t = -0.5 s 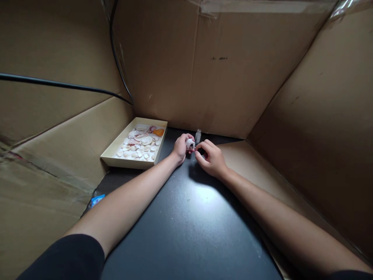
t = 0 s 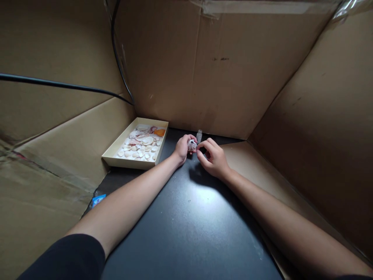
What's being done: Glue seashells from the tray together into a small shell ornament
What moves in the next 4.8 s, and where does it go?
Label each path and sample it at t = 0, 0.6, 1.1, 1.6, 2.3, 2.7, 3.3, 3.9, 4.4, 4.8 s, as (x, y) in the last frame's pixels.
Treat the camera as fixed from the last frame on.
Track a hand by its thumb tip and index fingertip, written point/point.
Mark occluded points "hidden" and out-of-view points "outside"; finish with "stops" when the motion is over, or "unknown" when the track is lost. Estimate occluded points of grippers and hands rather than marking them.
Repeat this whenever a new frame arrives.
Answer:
right hand: (197, 152)/(196, 152) (197, 153)/(195, 151) (197, 153)/(198, 148) (195, 154)/(197, 151) (197, 153)/(197, 150) (196, 154)/(195, 153) (194, 154)/(193, 154) (193, 157)/(192, 157) stops

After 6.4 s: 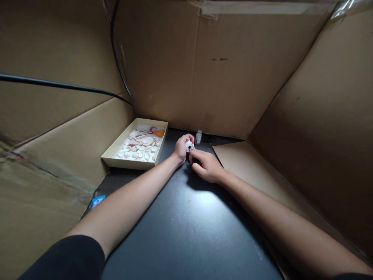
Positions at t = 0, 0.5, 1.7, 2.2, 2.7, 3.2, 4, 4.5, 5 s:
right hand: (195, 164)/(192, 165) (194, 167)/(193, 167) (195, 164)/(192, 164) (194, 167)/(194, 167) (196, 162)/(194, 162) (194, 161)/(196, 164) (194, 157)/(192, 160) (195, 157)/(193, 160) (196, 155)/(194, 158)

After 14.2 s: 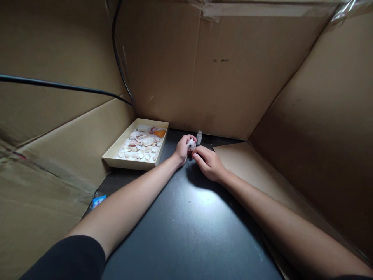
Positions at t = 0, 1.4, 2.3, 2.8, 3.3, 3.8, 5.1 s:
black glue cap with brush: hidden hidden (201, 152) (204, 151) (210, 136) (208, 120) (201, 130)
right hand: (194, 155)/(193, 159) (194, 157)/(193, 161) (196, 155)/(196, 156) (198, 152)/(198, 155) (206, 137)/(209, 134) (208, 124)/(203, 118) (202, 133)/(196, 128)

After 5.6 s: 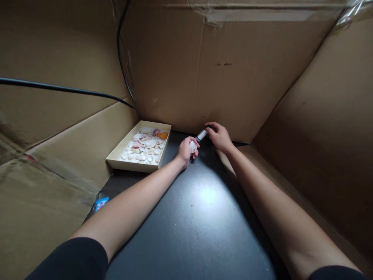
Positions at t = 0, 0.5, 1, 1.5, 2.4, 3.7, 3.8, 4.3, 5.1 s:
right hand: (207, 129)/(204, 125) (204, 132)/(200, 133) (203, 133)/(200, 133) (206, 129)/(204, 129) (206, 129)/(204, 130) (206, 127)/(209, 130) (206, 127)/(209, 130) (206, 127)/(208, 128) (210, 130)/(205, 125)

